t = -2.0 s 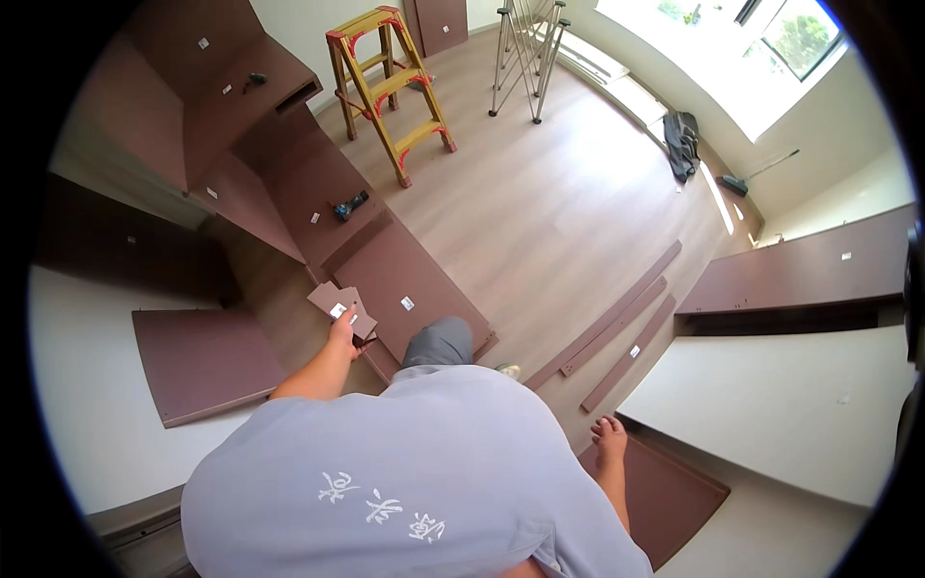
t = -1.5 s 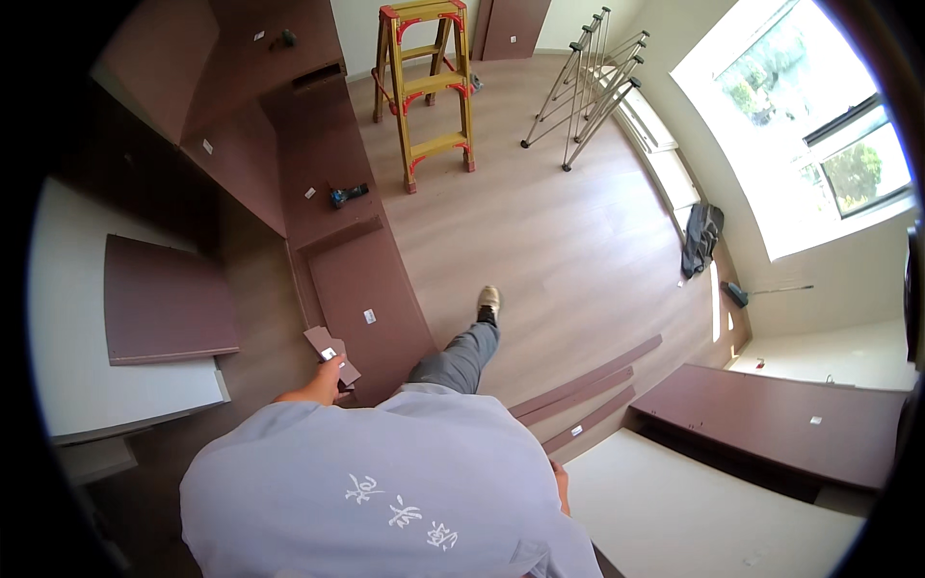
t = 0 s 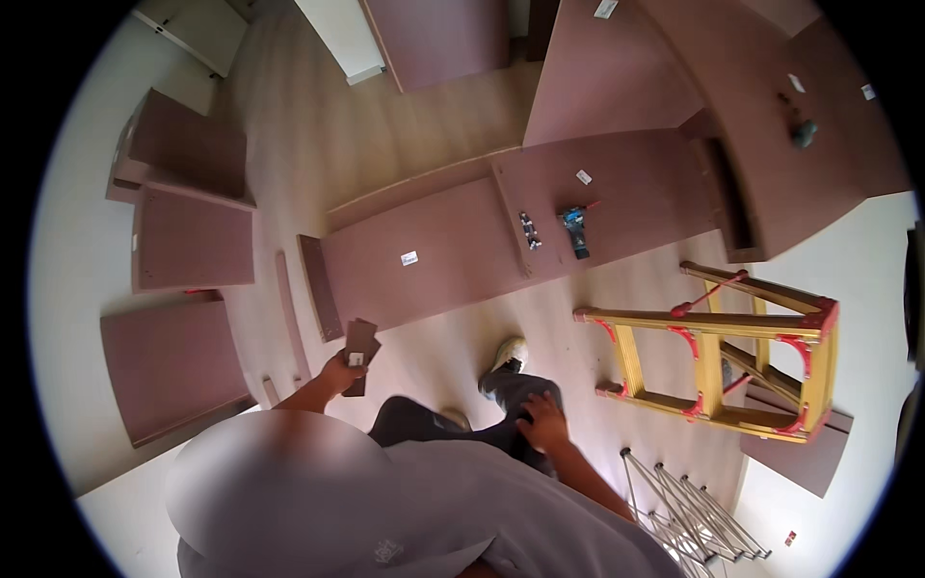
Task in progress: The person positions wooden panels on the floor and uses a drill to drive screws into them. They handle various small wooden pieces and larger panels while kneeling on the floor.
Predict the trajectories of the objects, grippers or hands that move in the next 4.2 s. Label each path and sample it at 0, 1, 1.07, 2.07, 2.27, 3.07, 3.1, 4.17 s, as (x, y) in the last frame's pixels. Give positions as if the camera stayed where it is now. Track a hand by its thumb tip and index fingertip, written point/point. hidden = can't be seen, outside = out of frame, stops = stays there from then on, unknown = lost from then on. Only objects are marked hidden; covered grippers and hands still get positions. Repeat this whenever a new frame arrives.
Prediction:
small brown wooden piece: (357, 357) (406, 269) (405, 270) (395, 276) (384, 281) (367, 279) (371, 284) (372, 289)
left hand: (367, 366)/(359, 352) (417, 285)/(412, 278) (415, 288)/(409, 279) (411, 281)/(389, 265) (401, 286)/(377, 275) (375, 287)/(367, 283) (374, 288)/(367, 284) (401, 304)/(385, 286)
right hand: (519, 419)/(525, 402) (495, 352)/(499, 341) (490, 351)/(493, 339) (519, 313)/(516, 306) (522, 331)/(517, 325) (521, 351)/(519, 345) (520, 351)/(519, 345) (512, 350)/(512, 345)

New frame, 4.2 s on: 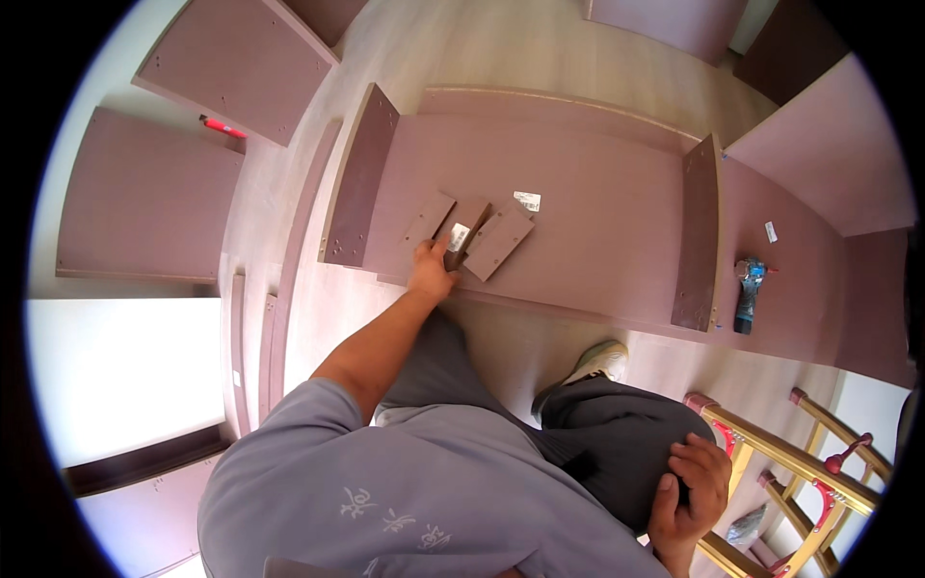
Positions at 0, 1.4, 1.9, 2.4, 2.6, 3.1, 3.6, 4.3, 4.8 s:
small brown wooden piece: (500, 241) (500, 241) (500, 241) (500, 241) (510, 235) (559, 261) stops
small brown wooden piece: (461, 236) (536, 261) (557, 264) (585, 269) stops
small brown wooden piece: (429, 220) (429, 220) (429, 220) (429, 220) (429, 220) (429, 220) (429, 220) (443, 208) (471, 213)
left hand: (456, 273)/(446, 234) (485, 270)/(544, 269) (531, 275)/(548, 263) (542, 279)/(528, 244) (505, 272)/(493, 237) (541, 307)/(548, 263) (555, 306)/(557, 258) (450, 232)/(429, 208) (470, 272)/(472, 219)

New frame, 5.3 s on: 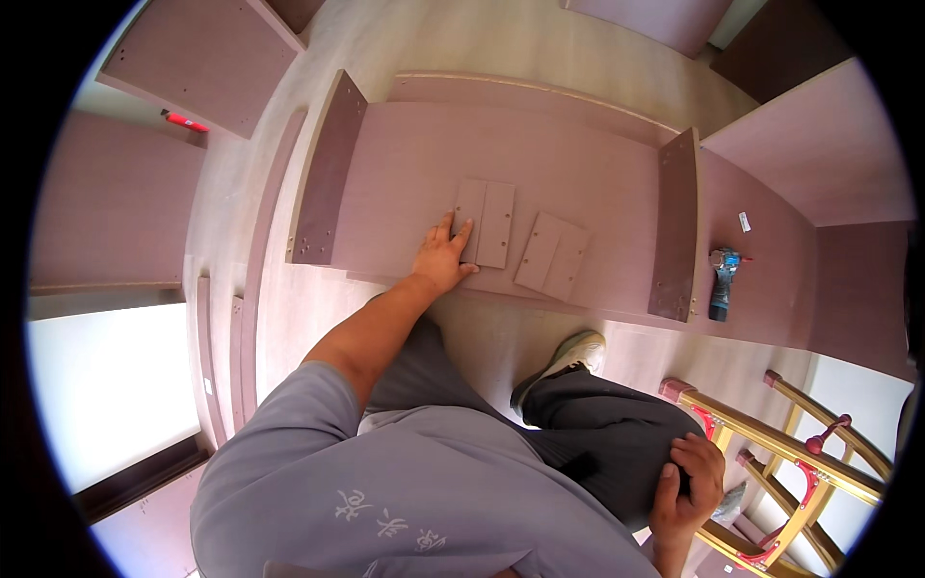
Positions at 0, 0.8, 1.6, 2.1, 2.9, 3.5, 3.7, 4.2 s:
bunch of connector screws: hidden hidden (665, 267) (664, 259) (665, 252) (711, 280) (674, 292) (484, 308)
left hand: (473, 270)/(467, 221) (437, 280)/(426, 240) (416, 297)/(413, 246) (421, 291)/(409, 240) (429, 310)/(423, 293) (555, 285)/(551, 280) (643, 257)/(648, 278) (489, 283)/(496, 286)
right hand: (670, 466)/(676, 456) (719, 412)/(719, 398) (655, 275)/(672, 267) (659, 272)/(666, 257) (660, 264)/(669, 255) (699, 284)/(704, 276) (674, 294)/(679, 281) (704, 280)/(724, 278)

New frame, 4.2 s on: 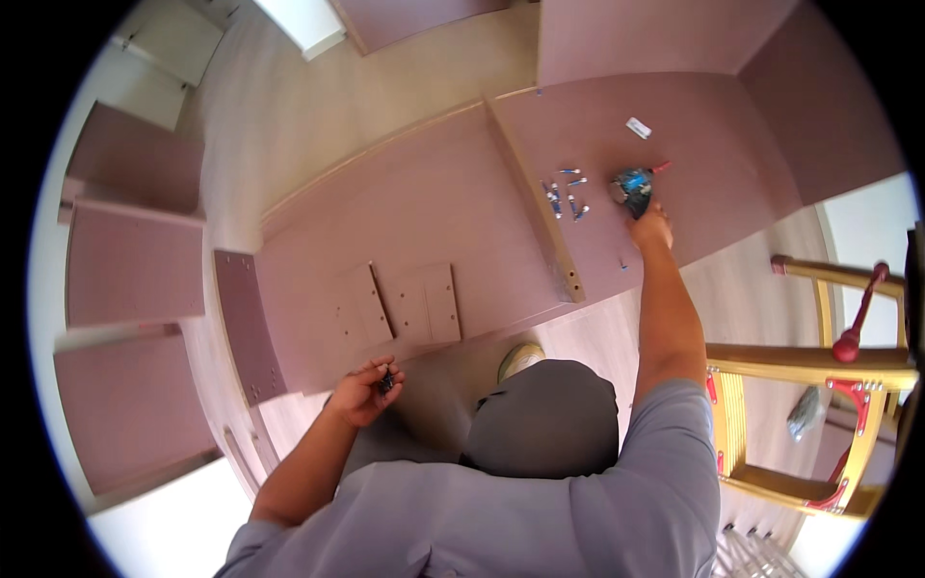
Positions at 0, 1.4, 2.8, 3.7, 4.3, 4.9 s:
blue cordless drill: (634, 191) (510, 313) (484, 325) (502, 284) (445, 269) (447, 270)
bunch of connector screws: (386, 381) hidden (429, 347) hidden hidden hidden
left hand: (381, 358)/(391, 356) (453, 352)/(456, 319) (425, 326)/(434, 323) (447, 348)/(448, 316) (438, 357)/(451, 319) (451, 357)/(453, 319)
right hand: (630, 218)/(655, 201) (521, 343)/(527, 327) (499, 352)/(499, 331) (513, 313)/(521, 302) (477, 286)/(486, 270) (484, 284)/(486, 264)

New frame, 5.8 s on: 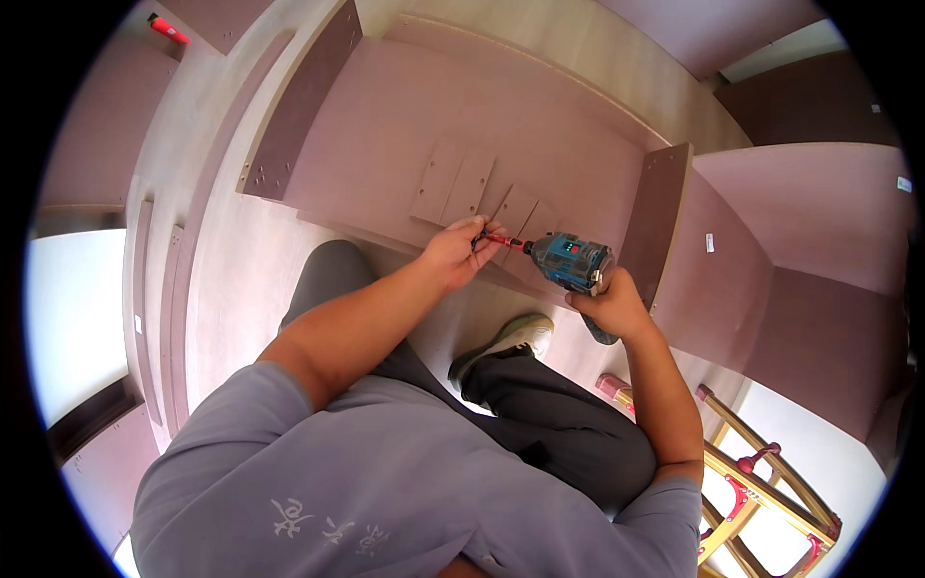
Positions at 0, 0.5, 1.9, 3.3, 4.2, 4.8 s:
blue cordless drill: (572, 264) (558, 252) (554, 226) (555, 207) (524, 181) (721, 288)
small brown wooden piece: (513, 218) (513, 218) (498, 222) (500, 218) stops
left hand: (478, 218)/(489, 221) (457, 286)/(482, 250) (472, 268)/(481, 249) (471, 278)/(487, 254) (464, 284)/(485, 253) (448, 283)/(477, 251)
right hand: (569, 299)/(574, 291) (559, 283)/(565, 273) (575, 267)/(582, 252) (555, 237)/(560, 237) (550, 212)/(557, 204) (704, 300)/(712, 293)

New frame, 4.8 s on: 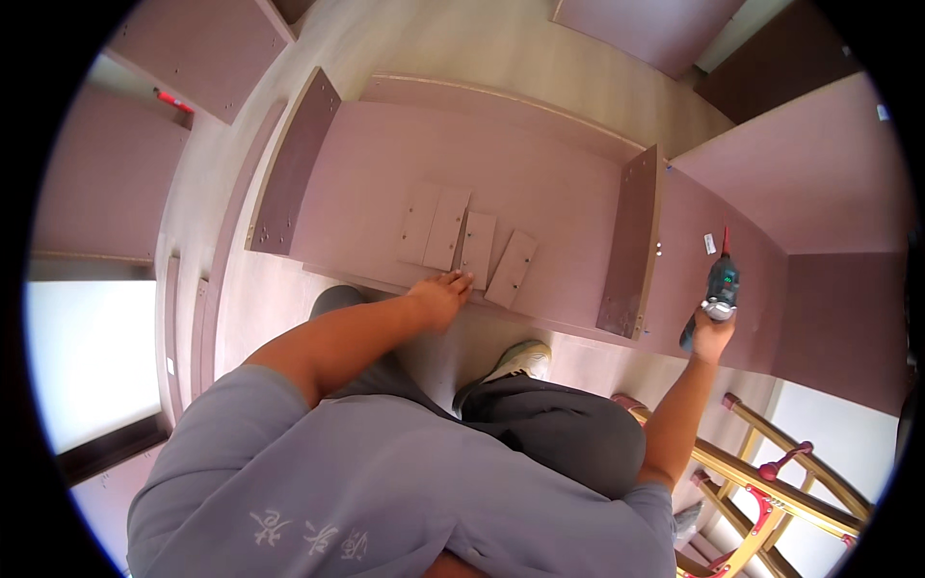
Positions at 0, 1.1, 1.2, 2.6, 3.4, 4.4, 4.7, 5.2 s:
blue cordless drill: (720, 290) (674, 324) (674, 324) (674, 324) (674, 324) (674, 324) (665, 301) (709, 309)
bunch of connector screws: hidden (638, 253) (638, 253) (645, 253) (649, 252) (515, 282) (413, 311) (406, 301)
left hand: (443, 318)/(469, 287) (360, 327)/(364, 314) (361, 327)/(365, 315) (370, 327)/(371, 317) (362, 324)/(367, 316) (517, 257)/(533, 271) (426, 296)/(437, 292) (414, 286)/(419, 284)
right hand: (703, 306)/(711, 297) (661, 291)/(672, 282) (644, 278)/(651, 274) (631, 279)/(634, 275) (653, 260)/(651, 256) (643, 267)/(657, 246) (660, 323)/(684, 307) (690, 313)/(703, 308)

